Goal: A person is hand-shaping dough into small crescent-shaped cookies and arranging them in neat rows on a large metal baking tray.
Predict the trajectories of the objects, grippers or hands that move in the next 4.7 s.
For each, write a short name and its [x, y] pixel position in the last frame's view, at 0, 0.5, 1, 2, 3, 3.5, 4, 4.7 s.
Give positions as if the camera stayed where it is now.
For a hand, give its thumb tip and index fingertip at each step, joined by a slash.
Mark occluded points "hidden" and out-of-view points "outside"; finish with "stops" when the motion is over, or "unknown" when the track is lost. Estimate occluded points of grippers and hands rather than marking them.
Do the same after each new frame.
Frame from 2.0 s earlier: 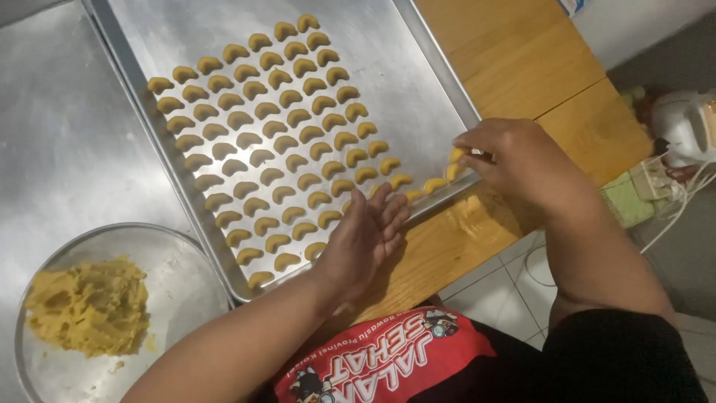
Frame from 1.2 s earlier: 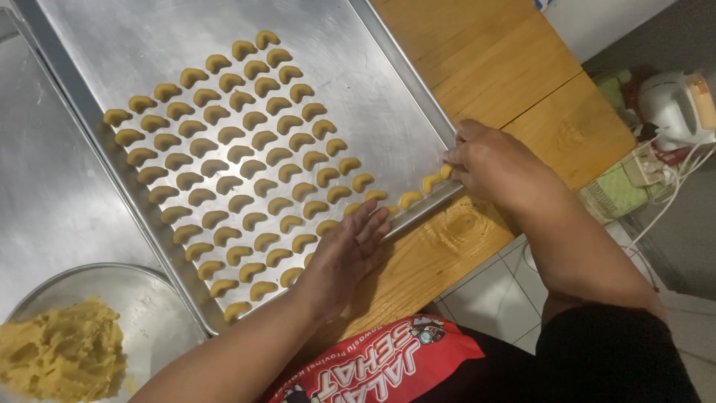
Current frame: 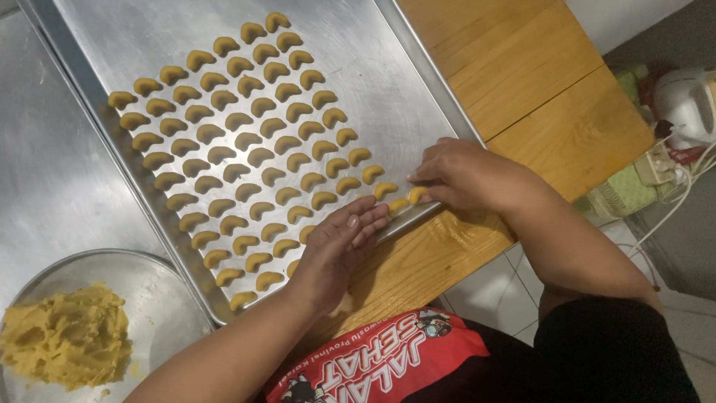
left hand: [358, 214]/[372, 195] [357, 216]/[373, 198] [344, 216]/[362, 195] [298, 234]/[317, 207] outside outside outside/[34, 293] outside/[60, 330]
right hand: [427, 201]/[417, 185] [448, 187]/[438, 175] [412, 208]/[408, 198] [422, 205]/[413, 200] [135, 298]/[73, 294] [114, 320]/[106, 309] [144, 297]/[133, 290] outside

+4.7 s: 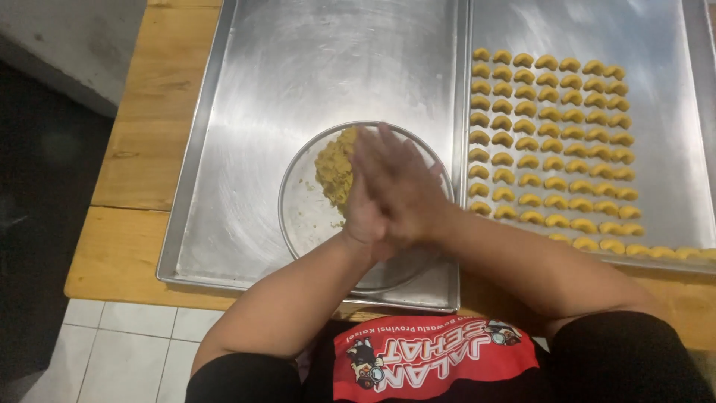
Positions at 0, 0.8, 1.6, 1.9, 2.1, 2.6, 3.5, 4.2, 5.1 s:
left hand: [340, 156]/[397, 161] [402, 244]/[426, 132] [394, 138]/[466, 143] [365, 150]/[447, 159] [371, 148]/[454, 154] [407, 244]/[435, 152] [380, 159]/[457, 137] [369, 169]/[444, 144] [373, 162]/[461, 150]
right hand: [378, 238]/[358, 146] [405, 237]/[436, 132] [400, 184]/[430, 123] [461, 195]/[446, 115] [412, 208]/[430, 121] [413, 240]/[434, 141] [394, 266]/[420, 166] [428, 203]/[465, 114] [404, 228]/[440, 134]

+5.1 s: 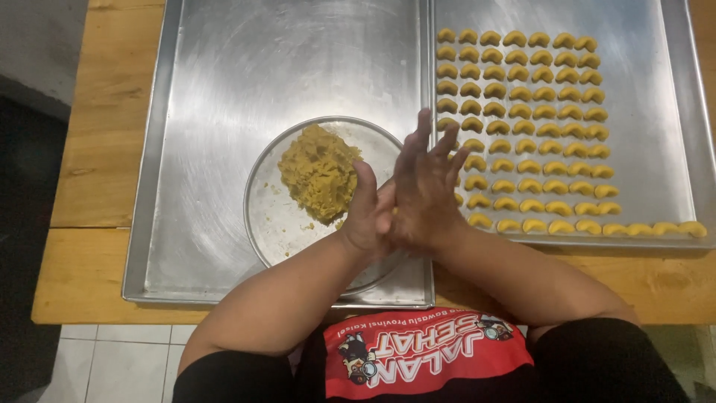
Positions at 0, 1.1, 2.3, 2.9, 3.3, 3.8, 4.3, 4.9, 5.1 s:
yellow crescent dough piece: hidden [426, 218] [639, 201] [606, 200] [608, 199] [625, 207] stops
left hand: [341, 170]/[433, 150] [406, 171]/[430, 139] [590, 173]/[562, 145] [599, 178]/[573, 145] [599, 181]/[574, 149] [490, 170]/[497, 153] [306, 139]/[310, 121] [324, 137]/[334, 126] [316, 141]/[325, 131]
right hand: [380, 235]/[411, 133] [430, 228]/[426, 211] [660, 208]/[661, 191] [624, 202]/[628, 190] [635, 198]/[638, 184] [513, 198]/[509, 185] [363, 181]/[358, 156] [339, 163]/[347, 154] [353, 157]/[354, 152]

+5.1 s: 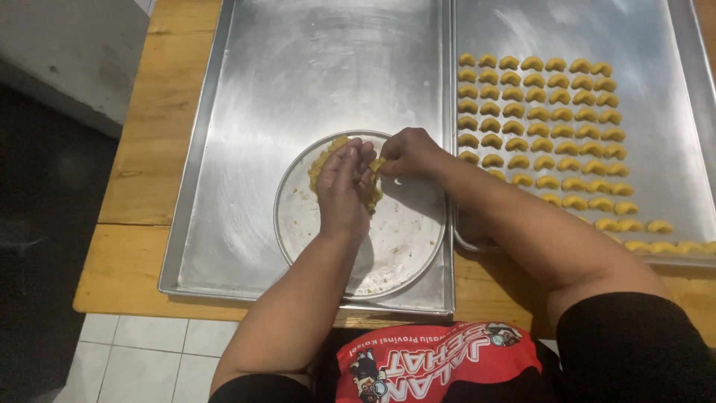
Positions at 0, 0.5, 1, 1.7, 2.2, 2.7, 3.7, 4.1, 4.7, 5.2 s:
yellow crescent dough piece: [377, 166] [385, 201] [377, 199] hidden hidden hidden hidden hidden hidden hidden
left hand: [352, 151]/[360, 142] [365, 155]/[406, 149] [334, 153]/[392, 138] [325, 175]/[379, 146] [334, 182]/[392, 159] [330, 160]/[419, 136] [346, 167]/[433, 151] [332, 167]/[426, 150] [355, 176]/[426, 158] [353, 170]/[404, 158]
right hand: [383, 168]/[384, 164] [392, 205]/[391, 195] [410, 209]/[410, 199] [361, 268]/[338, 172] [370, 269]/[371, 176] [391, 240]/[399, 150] [391, 214]/[418, 128] [398, 195]/[408, 117] [376, 278]/[376, 172] [384, 283]/[376, 177]

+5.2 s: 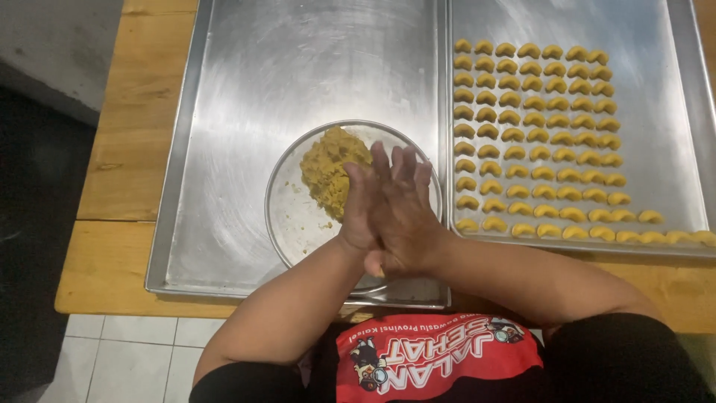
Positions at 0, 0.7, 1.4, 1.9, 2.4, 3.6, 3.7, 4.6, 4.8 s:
yellow crescent dough piece: hidden hidden hidden hidden hidden [403, 209] [404, 210] [415, 214] [449, 224]
left hand: [339, 163]/[392, 151] [335, 176]/[411, 152] [344, 147]/[418, 148] [337, 162]/[386, 146] [347, 172]/[401, 143] [339, 194]/[403, 142] [342, 178]/[424, 130] [344, 177]/[422, 162] [379, 183]/[449, 166]
right hand: [373, 280]/[363, 171] [392, 210]/[416, 124] [364, 214]/[375, 124] [364, 281]/[365, 177] [375, 274]/[376, 177] [405, 201]/[440, 104] [390, 253]/[411, 143] [416, 239]/[422, 209] [449, 237]/[453, 215]

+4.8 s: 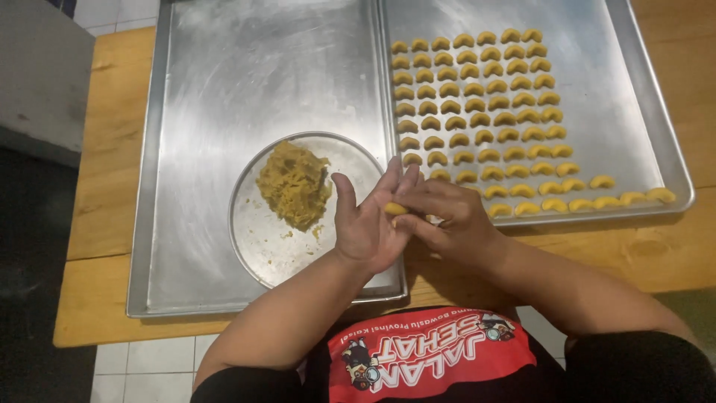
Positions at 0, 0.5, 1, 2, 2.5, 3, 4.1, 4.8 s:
yellow crescent dough piece: [395, 208] [501, 194] [597, 159] [605, 170] [603, 173] hidden [581, 187] [581, 187]
left hand: [323, 180]/[395, 157] [457, 172]/[478, 141] [533, 146]/[521, 123] [575, 157]/[569, 155] [600, 147]/[589, 148] [531, 157]/[531, 147] [288, 164]/[287, 150] [295, 169]/[291, 155]
right hand: [394, 220]/[393, 199] [491, 201]/[494, 188] [583, 174]/[592, 159] [627, 170]/[627, 166] [621, 179]/[622, 175] [554, 160]/[545, 150] [313, 175]/[307, 172] [336, 169]/[334, 157]

